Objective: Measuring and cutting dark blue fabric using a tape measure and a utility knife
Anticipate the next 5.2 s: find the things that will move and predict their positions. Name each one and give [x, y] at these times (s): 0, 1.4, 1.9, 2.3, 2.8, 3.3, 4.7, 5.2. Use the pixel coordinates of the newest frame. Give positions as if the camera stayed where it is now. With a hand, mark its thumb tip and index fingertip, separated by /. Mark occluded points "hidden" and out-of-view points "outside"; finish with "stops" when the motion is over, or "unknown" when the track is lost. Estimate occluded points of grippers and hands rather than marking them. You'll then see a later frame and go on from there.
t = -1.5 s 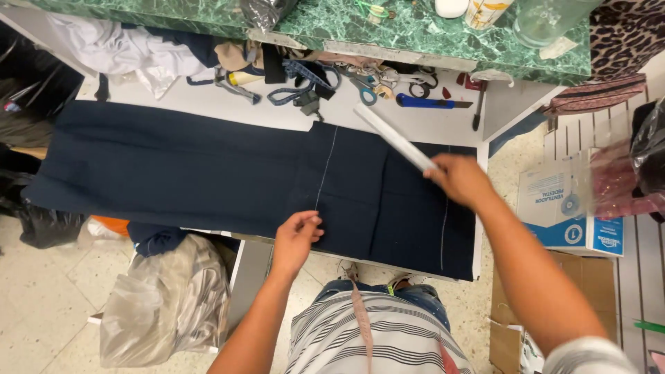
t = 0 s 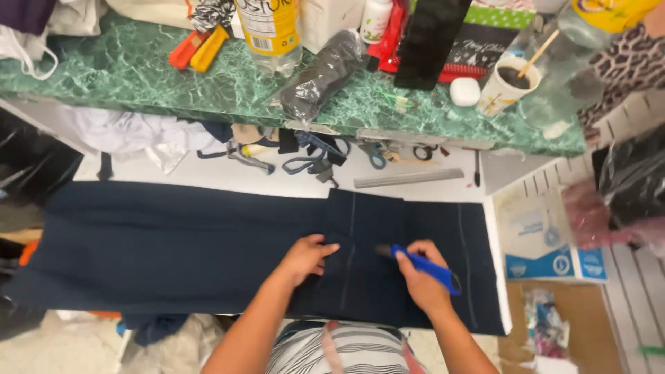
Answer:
dark blue fabric trousers: [265, 252] [321, 256] [367, 253] [310, 240] [319, 255] [319, 248] [358, 245] [358, 249]
blue utility knife: [421, 266] [471, 307] [472, 331] [471, 360] outside outside outside outside
left hand: [337, 246]/[323, 241] [339, 273]/[357, 268] [333, 233]/[343, 237] [371, 262]/[378, 264] [392, 292]/[398, 296] [394, 288]/[398, 292] [408, 295]/[414, 293] [373, 315]/[396, 302]
right hand: [402, 254]/[408, 250] [429, 267]/[430, 274] [451, 290]/[443, 291] [474, 334]/[481, 307] [411, 363]/[414, 338] [393, 347]/[396, 327] [410, 336]/[414, 321] [402, 333]/[402, 320]

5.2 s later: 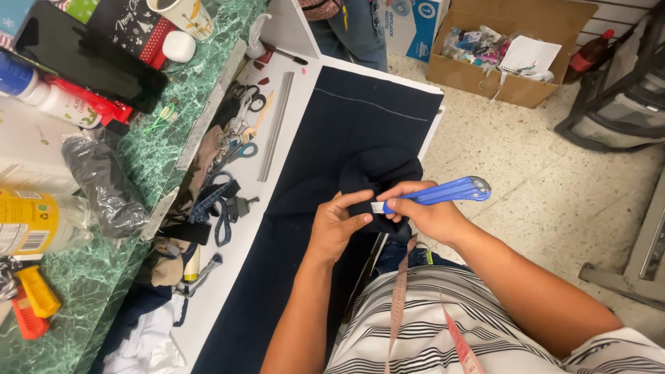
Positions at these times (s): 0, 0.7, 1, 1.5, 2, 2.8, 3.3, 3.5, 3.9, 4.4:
dark blue fabric trousers: [301, 213] [313, 208] [309, 202] [317, 198] [306, 198] [293, 218] [302, 216] [303, 222] [298, 222] [304, 222]
blue utility knife: [433, 194] [450, 192] [442, 188] [419, 198] [423, 194] [420, 169] [442, 182] [445, 174] [437, 192] [406, 184]
left hand: [371, 219]/[367, 194] [388, 227]/[380, 173] [376, 207]/[356, 157] [367, 215]/[363, 205] [373, 219]/[366, 179] [337, 171]/[312, 160] [380, 212]/[366, 162] [389, 218]/[378, 163] [367, 200]/[356, 153] [363, 202]/[345, 195]
right hand: [387, 202]/[378, 197] [403, 197]/[394, 191] [400, 195]/[391, 196] [380, 200]/[369, 200] [382, 196]/[371, 187] [381, 171]/[371, 167] [400, 182]/[389, 177] [401, 176]/[390, 174] [400, 193]/[387, 194] [371, 169]/[384, 164]

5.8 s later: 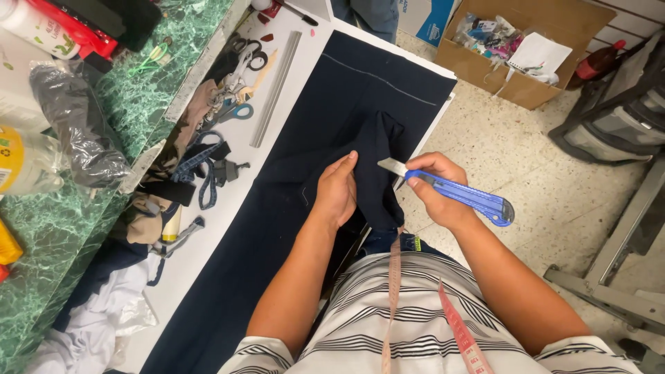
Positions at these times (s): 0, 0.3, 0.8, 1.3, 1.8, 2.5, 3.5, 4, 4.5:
dark blue fabric trousers: [288, 197] [286, 197] [312, 165] [315, 172] [297, 188] [300, 170] [287, 192] stops
blue utility knife: [449, 190] [443, 197] [437, 179] [444, 175] [452, 184] [422, 169] [447, 192] [437, 156] [453, 178]
left hand: [355, 154]/[365, 152] [368, 163]/[373, 151] [371, 184]/[376, 179] [381, 205]/[382, 158] [383, 205]/[384, 149] [351, 172]/[349, 156] [372, 182]/[373, 125] [368, 161]/[372, 152] [385, 191]/[384, 139]
right hand: [410, 178]/[409, 166] [397, 194]/[393, 184] [395, 181]/[388, 173] [403, 172]/[392, 163] [407, 182]/[395, 175] [387, 170]/[377, 162] [399, 190]/[388, 181] [398, 154]/[387, 146] [410, 174]/[398, 166]

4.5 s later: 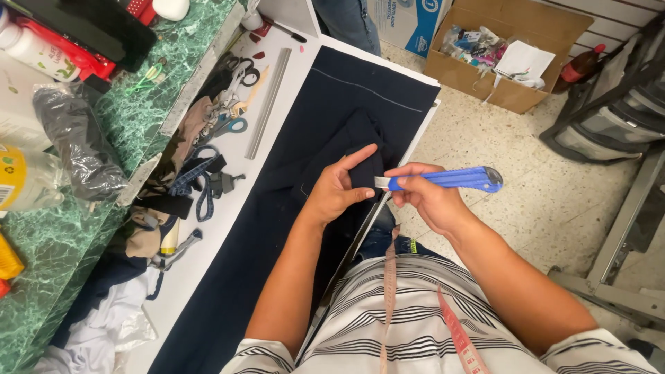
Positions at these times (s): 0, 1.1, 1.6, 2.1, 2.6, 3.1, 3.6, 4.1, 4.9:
dark blue fabric trousers: [283, 206] [265, 209] [267, 212] [266, 215] [261, 221] [260, 223] [255, 228] [255, 227] [259, 235]
blue utility knife: [439, 180] [398, 159] [385, 177] [355, 182] [377, 157] [390, 152] [397, 228] [410, 237] [377, 190]
left hand: [375, 196]/[371, 147] [319, 163]/[329, 179] [314, 177]/[314, 182] [313, 190]/[312, 179] [309, 191]/[313, 201] [329, 182]/[330, 198] [335, 192]/[347, 203] [322, 204]/[334, 223] [311, 231]/[307, 228]
right hand: [398, 178]/[387, 172] [371, 130]/[383, 130] [346, 173]/[361, 150] [321, 149]/[332, 145] [325, 154]/[338, 148] [342, 137]/[349, 126] [355, 210]/[358, 196] [363, 220]/[360, 214] [350, 224]/[344, 225]

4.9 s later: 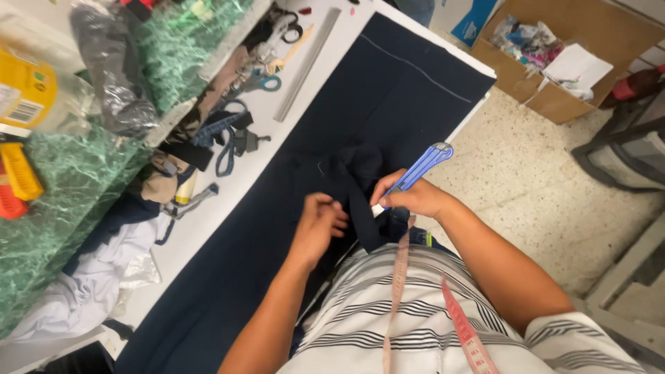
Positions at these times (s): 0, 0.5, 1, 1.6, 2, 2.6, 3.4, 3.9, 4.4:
blue utility knife: [414, 175] [452, 171] [443, 177] [439, 176] [439, 159] [455, 178] [435, 156] [450, 150] [455, 163]
left hand: [334, 204]/[329, 200] [382, 195]/[376, 172] [378, 197]/[367, 151] [363, 171]/[362, 118] [371, 169]/[380, 163] [379, 182]/[375, 129] [357, 156]/[351, 135] [388, 176]/[375, 125] [385, 171]/[366, 111]
right hand: [378, 204]/[371, 204] [391, 182]/[389, 169] [394, 177]/[384, 168] [394, 182]/[383, 173] [395, 164]/[386, 155] [409, 176]/[397, 168] [399, 159]/[386, 152] [406, 149]/[394, 140] [414, 165]/[401, 154]

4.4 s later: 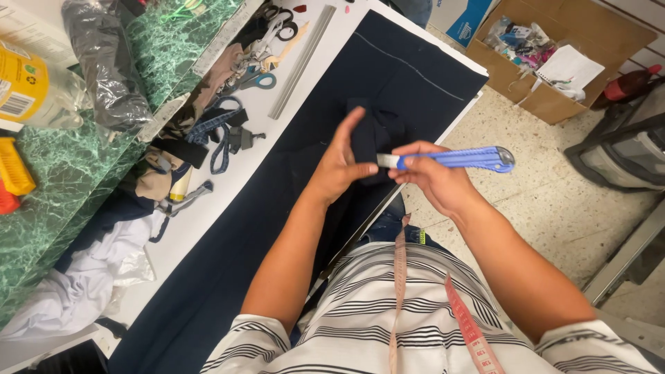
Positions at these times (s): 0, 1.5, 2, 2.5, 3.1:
dark blue fabric trousers: [283, 190] [281, 186] [273, 190] [270, 184] [264, 188]
blue utility knife: [447, 159] [403, 159] [381, 151] [411, 197] [409, 212]
left hand: [378, 168]/[358, 109] [345, 153]/[330, 153] [351, 168]/[357, 188] [349, 168]/[359, 176] [344, 178]/[350, 193]
right hand: [406, 161]/[393, 151] [373, 144]/[382, 133] [368, 140]/[370, 126] [366, 179]/[364, 172] [365, 183]/[361, 180]

